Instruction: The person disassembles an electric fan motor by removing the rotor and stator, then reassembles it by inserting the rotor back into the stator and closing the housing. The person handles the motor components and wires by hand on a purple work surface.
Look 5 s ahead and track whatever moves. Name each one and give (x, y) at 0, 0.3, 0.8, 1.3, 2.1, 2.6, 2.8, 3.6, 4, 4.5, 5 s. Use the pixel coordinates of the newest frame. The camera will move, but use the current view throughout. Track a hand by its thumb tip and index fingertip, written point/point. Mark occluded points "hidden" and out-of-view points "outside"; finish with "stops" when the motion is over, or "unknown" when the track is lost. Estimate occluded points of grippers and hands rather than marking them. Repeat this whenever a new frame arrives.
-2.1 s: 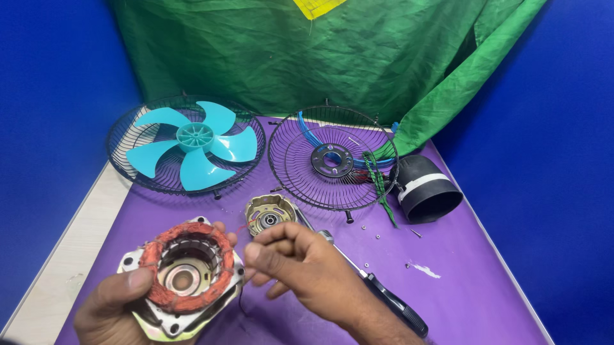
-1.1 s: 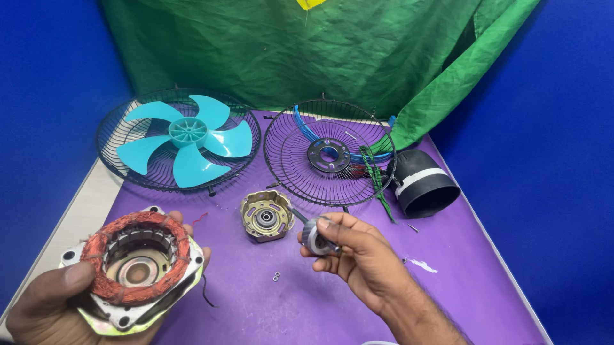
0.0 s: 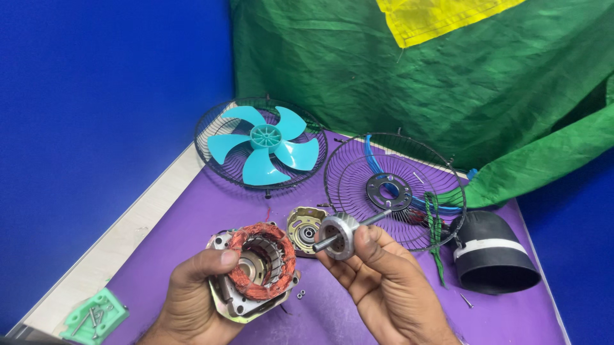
stator with copper windings: (255, 263) (268, 265) (283, 271) (304, 269) (314, 270) (319, 261) (325, 259) (299, 272) (286, 264) (248, 248) (265, 249)
rotor with steel shaft: (339, 236) (348, 241) (334, 263) (351, 272) (340, 276) (349, 274) (351, 271) (315, 282) (288, 267) (246, 253) (267, 254)
brass rear motor cover: (307, 231) (307, 231) (307, 231) (307, 231) (307, 231) (307, 231) (307, 231) (307, 231) (307, 231) (314, 237) (383, 236)
brass front motor cover: (246, 273) (258, 275) (275, 280) (278, 296) (280, 296) (285, 238) (287, 239) (266, 300) (252, 298) (219, 288) (235, 284)
left hand: (234, 255)/(274, 235) (245, 256)/(281, 239) (267, 257)/(303, 238) (298, 256)/(334, 238) (305, 263)/(338, 240) (320, 275)/(343, 236) (327, 281)/(346, 235) (285, 251)/(308, 239) (259, 241)/(292, 234) (214, 227)/(247, 220) (234, 219)/(267, 217)
right hand: (366, 230)/(342, 227) (365, 244)/(349, 228) (324, 279)/(342, 245) (321, 294)/(354, 260) (333, 277)/(344, 265) (345, 275)/(355, 271) (343, 274)/(351, 273) (327, 268)/(331, 257) (372, 234)/(362, 228) (322, 261)/(326, 249) (422, 233)/(391, 223)

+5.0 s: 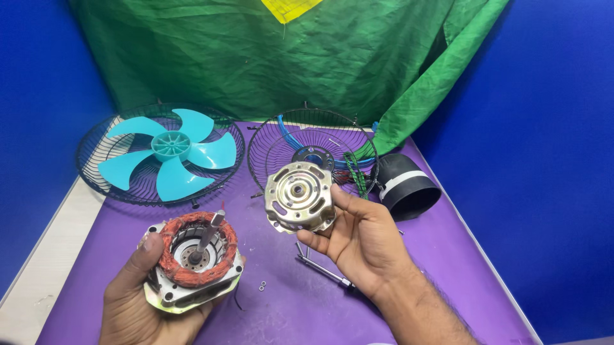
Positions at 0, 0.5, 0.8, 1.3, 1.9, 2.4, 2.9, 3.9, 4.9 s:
stator with copper windings: (197, 253) (207, 250) (209, 249) (212, 259) (196, 267) (192, 265) (193, 263) (193, 219) (213, 205)
rotor with steel shaft: (197, 256) (206, 253) (208, 251) (218, 251) hidden hidden hidden (290, 240) (309, 232)
brass rear motor cover: (299, 197) (284, 200) (283, 201) (266, 208) (244, 228) (242, 234) (237, 233) (252, 251) (268, 239)
brass front motor cover: (173, 300) (183, 295) (182, 292) (185, 290) (180, 288) (175, 286) (173, 284) (150, 234) (165, 222)
left hand: (149, 234)/(190, 221) (169, 226)/(205, 221) (174, 222)/(210, 217) (188, 223)/(222, 210) (186, 225)/(220, 201) (185, 226)/(210, 205) (185, 221)/(207, 202) (193, 236)/(182, 181) (215, 229)/(199, 169)
right hand: (337, 187)/(311, 188) (331, 191)/(303, 190) (334, 189)/(303, 187) (318, 193)/(285, 194) (298, 207)/(263, 209) (284, 214)/(259, 225) (262, 239)/(263, 219) (254, 318)/(264, 184) (264, 313)/(285, 170)

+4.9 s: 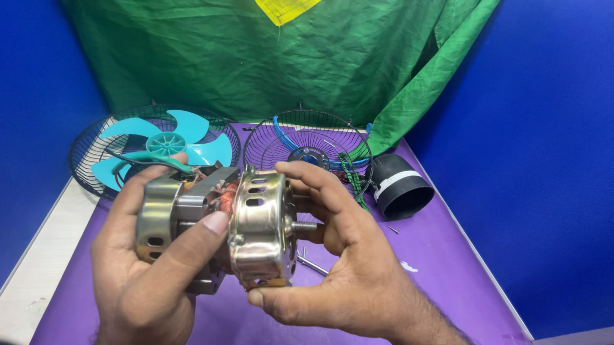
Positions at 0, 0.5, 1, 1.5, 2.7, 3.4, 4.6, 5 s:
stator with copper windings: (207, 201) (294, 200) (345, 213) (296, 207) (151, 214) (211, 243) (231, 228) (209, 224)
rotor with steel shaft: (303, 227) (181, 178) (225, 159) (185, 176) (154, 212) (217, 243) (309, 205) (341, 242)
brass rear motor cover: (263, 228) (328, 218) (357, 210) (337, 211) (354, 185) (271, 278) (286, 276) (286, 276)
brass front motor cover: (159, 218) (235, 195) (261, 181) (235, 189) (83, 201) (165, 262) (184, 254) (199, 234)
left hand: (210, 224)/(193, 166) (280, 225)/(183, 112) (329, 239)/(252, 136) (282, 248)/(232, 147) (114, 205)/(127, 165) (174, 234)/(202, 209) (192, 214)/(221, 191) (161, 216)/(216, 186)
right hand: (259, 305)/(279, 167) (319, 263)/(297, 179) (355, 242)/(298, 197) (329, 249)/(287, 189) (339, 245)/(366, 132) (269, 314)/(265, 245) (386, 158)/(366, 164) (350, 199)/(321, 206)

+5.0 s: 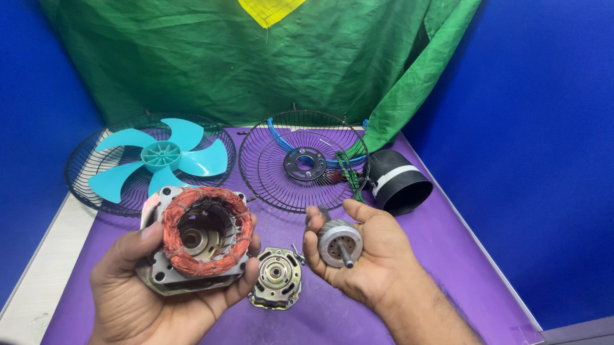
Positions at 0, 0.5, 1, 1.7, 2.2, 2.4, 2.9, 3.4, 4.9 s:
stator with copper windings: (203, 233) (195, 232) (210, 237) (226, 252) (217, 232) (219, 235) (218, 227) (179, 233) (200, 250)
rotor with steel shaft: (340, 243) (310, 258) (301, 251) (281, 248) (273, 221) (256, 222) (218, 230) (179, 235) (201, 248)
brass rear motor cover: (275, 277) (275, 277) (275, 277) (275, 277) (275, 277) (275, 277) (275, 277) (270, 280) (296, 218)
brass front motor cover: (194, 243) (190, 243) (196, 252) (182, 271) (167, 240) (177, 243) (167, 257) (128, 259) (135, 266)
left hand: (153, 228)/(209, 194) (141, 222)/(211, 199) (159, 227)/(217, 205) (197, 243)/(245, 219) (151, 202)/(212, 186) (171, 206)/(229, 191) (158, 210)/(221, 189) (119, 215)/(180, 192) (119, 232)/(194, 188)
right hand: (346, 199)/(318, 208) (312, 223)/(281, 198) (304, 224)/(269, 230) (268, 274)/(260, 238) (269, 243)/(271, 196) (251, 247)/(264, 200) (285, 208)/(294, 207) (275, 319)/(274, 251) (295, 287)/(311, 153)

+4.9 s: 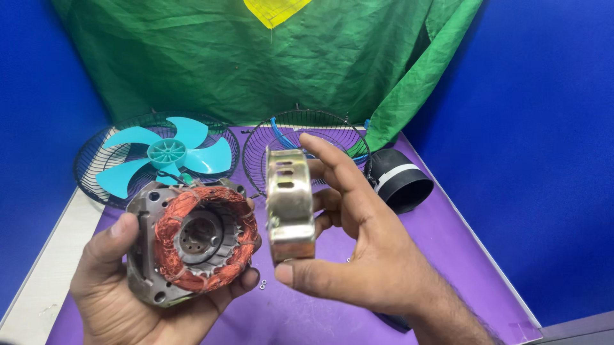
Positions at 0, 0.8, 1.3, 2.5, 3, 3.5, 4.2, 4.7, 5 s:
stator with copper windings: (197, 240) (175, 242) (176, 250) (168, 246) (173, 249) (181, 241) (177, 239) (184, 227) (189, 222)
rotor with steel shaft: (198, 238) (118, 209) (122, 218) (129, 222) (120, 228) (109, 219) (91, 217) (81, 214) (94, 208)
brass rear motor cover: (291, 206) (232, 239) (225, 241) (220, 239) (219, 238) (226, 234) (223, 235) (225, 230) (233, 223)
brass front motor cover: (132, 254) (139, 216) (150, 215) (152, 213) (149, 212) (150, 216) (134, 220) (138, 220) (148, 214)
left hand: (116, 219)/(192, 179) (143, 226)/(195, 194) (157, 233)/(202, 194) (146, 217)/(193, 194) (154, 225)/(192, 197) (156, 230)/(201, 202) (142, 247)/(192, 196) (158, 247)/(200, 176) (161, 236)/(206, 178)
right hand: (289, 276)/(308, 145) (255, 287)/(232, 184) (241, 291)/(225, 178) (236, 286)/(224, 174) (219, 317)/(234, 172) (203, 297)/(241, 169) (203, 309)/(250, 170) (204, 302)/(254, 164) (210, 289)/(257, 161)

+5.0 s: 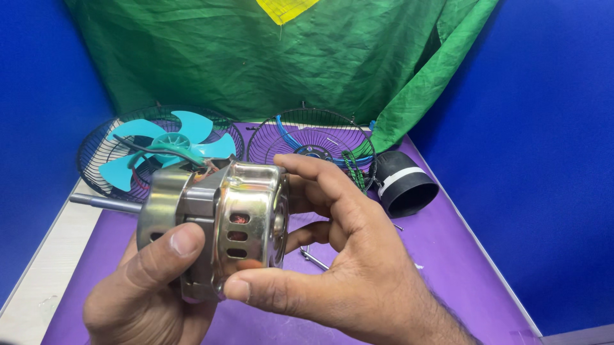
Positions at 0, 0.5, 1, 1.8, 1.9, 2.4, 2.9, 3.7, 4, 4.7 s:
stator with copper windings: (203, 220) (192, 235) (202, 232) (188, 218) (172, 209) (180, 210) (185, 213) (207, 228) (223, 221) (269, 214)
rotor with steel shaft: (109, 203) (118, 210) (119, 224) (190, 218) (171, 213) (178, 212) (182, 212) (104, 215) (113, 210) (223, 217)
brass rear motor cover: (252, 222) (246, 230) (270, 205) (309, 208) (314, 202) (305, 209) (262, 275) (266, 285) stops
brass front motor cover: (163, 211) (159, 204) (157, 239) (126, 244) (112, 250) (126, 251) (128, 248) (149, 208) (175, 207) (174, 207)
left hand: (178, 233)/(219, 176) (158, 219)/(217, 198) (149, 202)/(196, 182) (111, 197)/(168, 168) (92, 191)/(155, 160) (102, 188)/(156, 168) (110, 192)/(150, 166) (167, 221)/(200, 187) (198, 224)/(214, 186) (139, 179)/(167, 167)
right hand: (230, 289)/(272, 160) (223, 302)/(265, 165) (262, 266)/(295, 147) (359, 157)/(276, 202) (367, 149)/(279, 192) (353, 161)/(274, 205) (259, 314)/(253, 242) (253, 237)/(251, 186) (226, 262)/(237, 183) (285, 232)/(285, 186)

